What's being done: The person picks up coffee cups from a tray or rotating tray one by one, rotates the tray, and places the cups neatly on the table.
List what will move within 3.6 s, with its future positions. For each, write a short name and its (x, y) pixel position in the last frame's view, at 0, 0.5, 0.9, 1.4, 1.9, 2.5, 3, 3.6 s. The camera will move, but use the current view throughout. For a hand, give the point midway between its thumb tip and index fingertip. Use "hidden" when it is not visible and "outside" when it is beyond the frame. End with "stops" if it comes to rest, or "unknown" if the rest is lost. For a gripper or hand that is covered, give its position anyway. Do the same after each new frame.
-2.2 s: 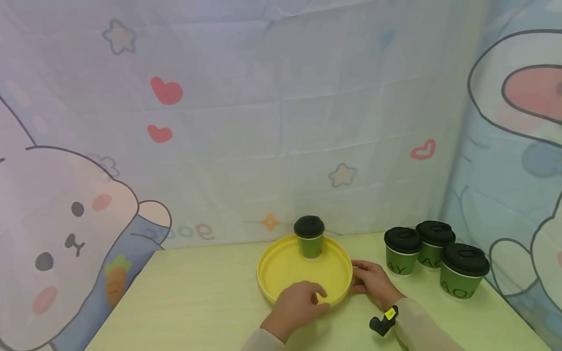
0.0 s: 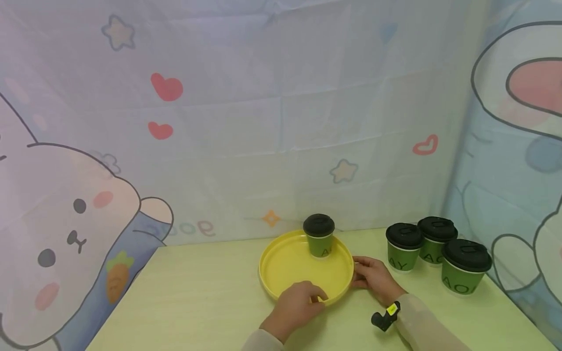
green coffee cup with black lid: (320, 235) (320, 235) (320, 235) (320, 235) (320, 235) (318, 237) (316, 237) (336, 215)
left hand: (320, 296) (309, 278) (262, 255) (264, 262) stops
right hand: (344, 255) (344, 255) (344, 255) (345, 255) (328, 210) (309, 220) (306, 219) (327, 196)

